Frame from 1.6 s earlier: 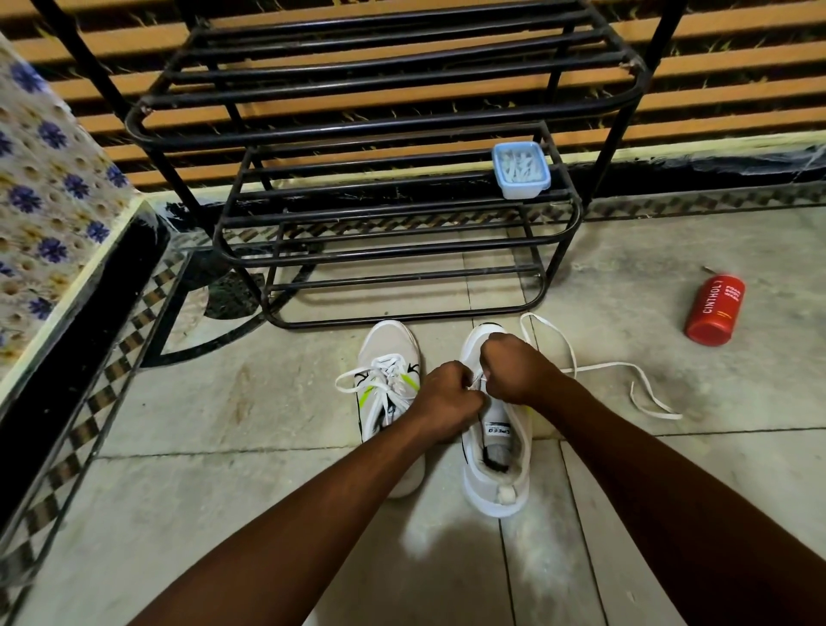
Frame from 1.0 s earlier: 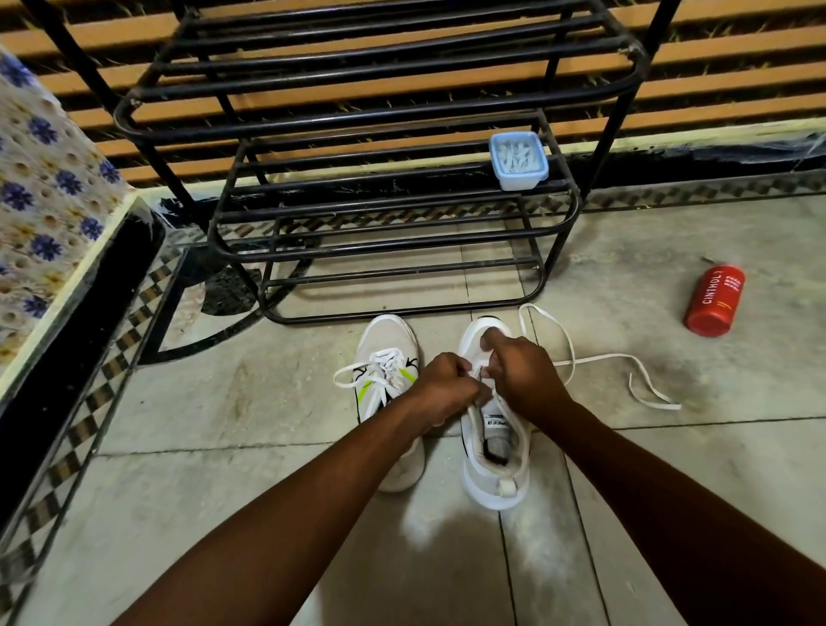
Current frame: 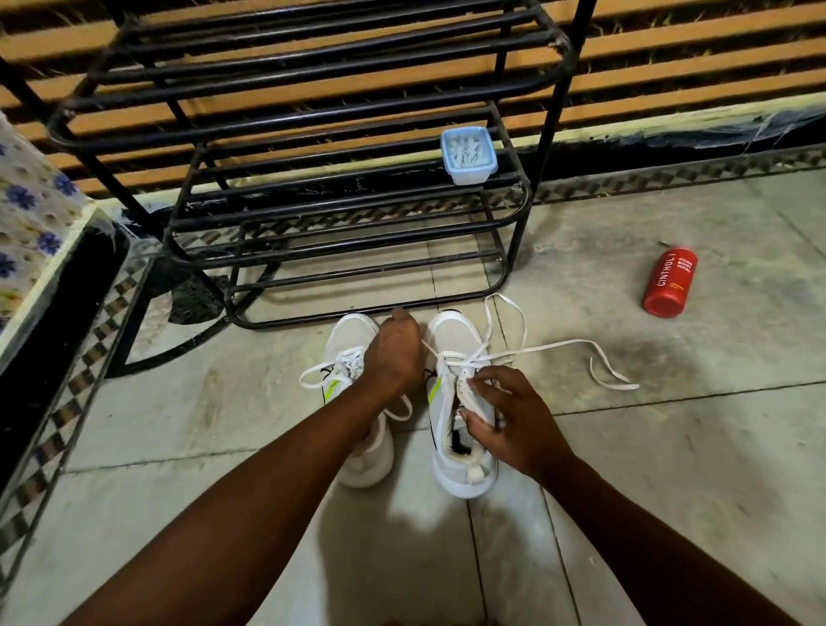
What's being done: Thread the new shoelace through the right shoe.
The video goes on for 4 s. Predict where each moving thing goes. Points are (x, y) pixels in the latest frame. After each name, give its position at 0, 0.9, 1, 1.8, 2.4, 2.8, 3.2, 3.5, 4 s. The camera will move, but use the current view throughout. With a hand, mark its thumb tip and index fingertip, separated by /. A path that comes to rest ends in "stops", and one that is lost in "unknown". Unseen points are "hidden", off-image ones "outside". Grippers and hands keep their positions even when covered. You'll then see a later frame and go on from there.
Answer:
white shoelace: (490, 351) (468, 358) (465, 361) (453, 364) (448, 357) (452, 357) (443, 361) (419, 323) (407, 255)
white sneaker with lime stripes: (461, 408) (451, 413) (450, 413) (445, 412) (449, 427) stops
left hand: (404, 346)/(397, 323) (426, 302)/(429, 307) (415, 276)/(416, 286) (402, 238)/(401, 266) (431, 251)/(429, 273) (426, 229)/(427, 244) (402, 185)/(404, 199) (393, 117)/(390, 132) outside
right hand: (466, 411)/(473, 382) (465, 413)/(470, 386) (466, 412)/(471, 386) (463, 411)/(468, 386) (522, 376)/(514, 333) (495, 348)/(498, 353) (488, 272)/(484, 281) (472, 151)/(469, 173) outside

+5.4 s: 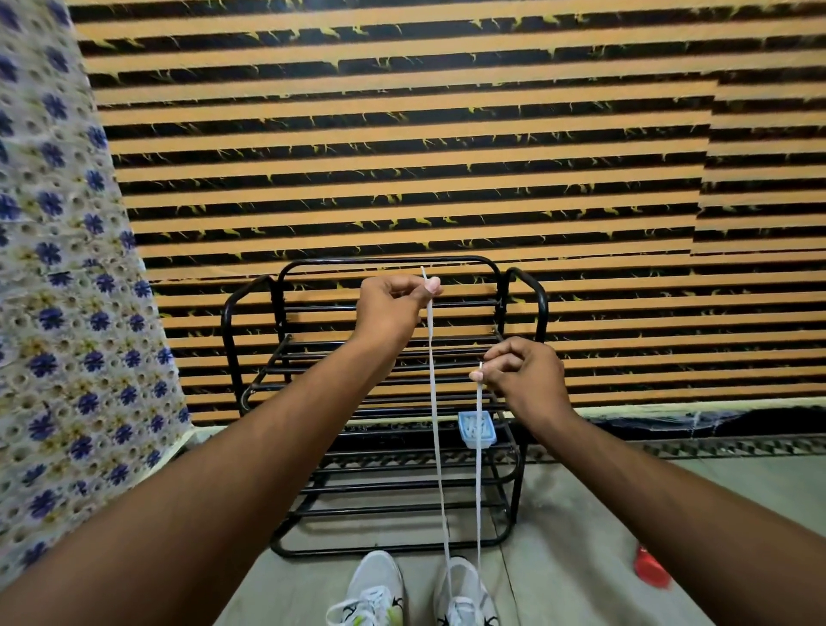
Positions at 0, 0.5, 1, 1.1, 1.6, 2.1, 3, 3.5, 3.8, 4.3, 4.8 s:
white shoelace: (439, 465) (444, 462) (452, 564) (445, 584) (466, 603) (468, 608) (467, 594) (441, 483) (441, 470) (447, 468) (440, 467)
white sneaker with lime stripes: (465, 604) (465, 604) (465, 604) (465, 604) (465, 604) outside stops
left hand: (431, 279)/(440, 285) (445, 280)/(455, 290) (450, 426)/(441, 417) (445, 454)/(437, 453) (444, 598)/(453, 572) outside/(452, 602) (434, 514)/(444, 508) (437, 336)/(433, 336) (432, 334)/(436, 334) (449, 333)/(449, 336) (441, 331)/(440, 335)
right hand: (475, 373)/(487, 364) (475, 374)/(485, 366) (517, 421)/(519, 413) (520, 461)/(521, 455) (494, 592)/(489, 585) (497, 611)/(491, 607) (503, 502)/(495, 475) (481, 330)/(480, 332) (470, 328)/(477, 313) (468, 318)/(484, 310) (456, 322)/(471, 313)

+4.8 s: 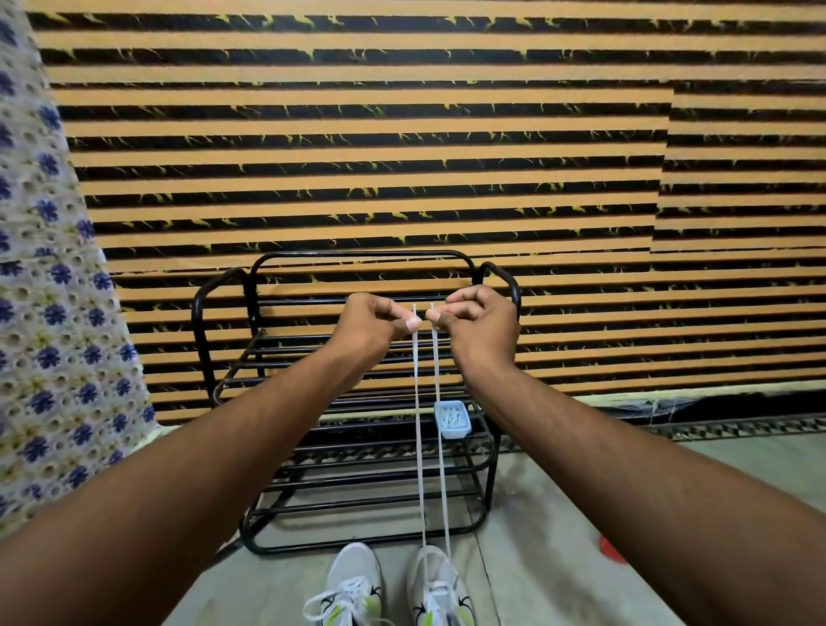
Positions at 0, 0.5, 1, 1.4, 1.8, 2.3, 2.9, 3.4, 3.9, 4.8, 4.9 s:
white shoelace: (419, 452) (420, 450) (421, 450) (421, 451) (424, 451) (424, 453) (424, 452) (423, 451) (425, 453) (435, 607) (435, 610)
left hand: (419, 320)/(419, 324) (420, 321)/(418, 325) (420, 322)/(421, 326) (424, 323)/(424, 327) (426, 324)/(426, 327) (425, 324)/(425, 328) (427, 322)/(427, 327) (426, 324)/(424, 329) (425, 323)/(424, 328) (400, 599)/(412, 587) (408, 610)/(422, 596)
right hand: (434, 311)/(449, 302) (434, 312)/(447, 303) (433, 313)/(445, 304) (437, 314)/(448, 305) (437, 314)/(448, 305) (437, 315)/(449, 307) (437, 315)/(450, 306) (437, 315)/(448, 306) (446, 314)/(458, 305) (444, 596)/(461, 589) (436, 600)/(457, 602)

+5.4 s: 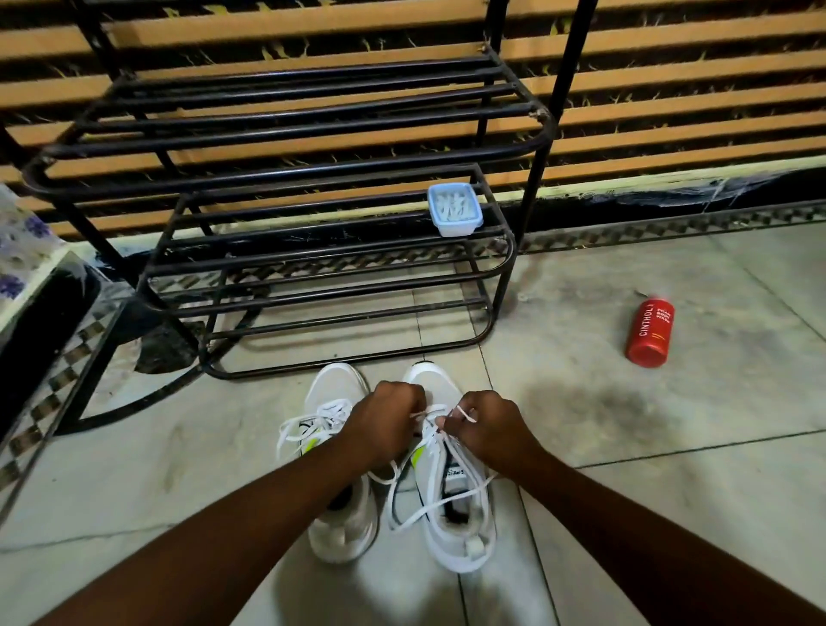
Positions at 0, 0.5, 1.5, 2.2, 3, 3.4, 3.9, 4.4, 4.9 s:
white shoelace: (429, 432) (456, 447) (453, 410) (422, 416) (418, 425) (419, 421) (425, 418) (449, 414) (427, 411)
white sneaker with lime stripes: (449, 470) (457, 471) (460, 473) (438, 472) (433, 472) (433, 474) (436, 473) (447, 470) (448, 471)
left hand: (413, 428)/(419, 418) (431, 431)/(435, 421) (456, 469)/(435, 435) (413, 445)/(418, 436) (417, 446)/(422, 447) (418, 449)/(424, 443) (420, 429)/(420, 434) (414, 439)/(428, 432) (377, 365)/(382, 362)
right hand: (441, 419)/(456, 425) (478, 351)/(470, 372) (469, 407)/(460, 414) (445, 417)/(442, 419) (435, 430)/(430, 437) (433, 423)/(428, 417) (438, 423)/(439, 412) (448, 468)/(449, 452) (448, 470)/(449, 452)

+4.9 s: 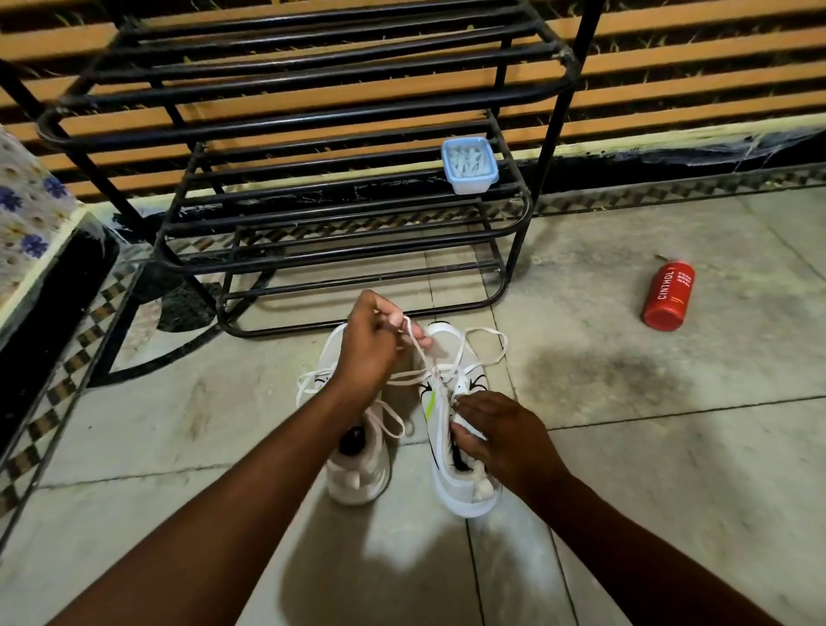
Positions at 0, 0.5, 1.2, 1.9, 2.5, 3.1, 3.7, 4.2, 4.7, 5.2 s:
white shoelace: (439, 367) (443, 370) (436, 369) (438, 376) (432, 377) (417, 372) (452, 285) (442, 368) (453, 375) (462, 373)
left hand: (390, 323)/(395, 319) (424, 361)/(420, 361) (426, 334)/(422, 347) (418, 379)/(415, 369) (407, 364)/(420, 363) (431, 259)/(434, 258) (327, 235)/(332, 233) (425, 337)/(433, 339) (427, 377)/(445, 380) (448, 377)/(458, 378)
right hand: (458, 423)/(459, 408) (457, 428)/(453, 407) (457, 429)/(453, 408) (456, 427)/(454, 409) (457, 419)/(454, 407) (397, 331)/(393, 320) (495, 315)/(488, 319) (456, 387)/(461, 370) (465, 393)/(468, 394) (481, 392)/(472, 376)

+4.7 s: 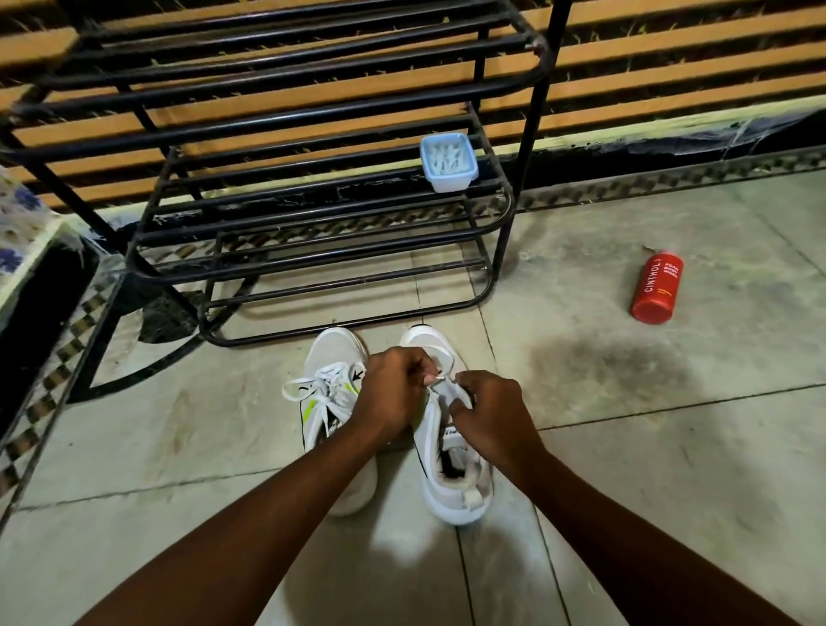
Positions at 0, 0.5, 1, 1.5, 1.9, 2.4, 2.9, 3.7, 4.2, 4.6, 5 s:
white shoelace: (439, 378) (448, 376) (448, 377) (449, 379) (447, 378) (447, 377) (446, 375) (448, 372) (445, 374) (464, 377) (456, 377)
left hand: (412, 381)/(430, 384) (434, 380)/(444, 381) (427, 386)/(445, 384) (443, 384)/(448, 382) (438, 381)/(443, 378) (435, 385)/(439, 376) (437, 384)/(432, 371) (445, 390)/(420, 332) (449, 386)/(418, 335) (443, 389)/(418, 343) (442, 391)/(417, 345)
right hand: (450, 397)/(455, 398) (468, 395)/(458, 379) (466, 400)/(456, 379) (465, 401)/(454, 384) (457, 403)/(454, 385) (462, 381)/(453, 386) (469, 369)/(471, 365) (482, 371)/(472, 366) (481, 383)/(468, 376) (484, 332)/(483, 336) (474, 364)/(486, 371)

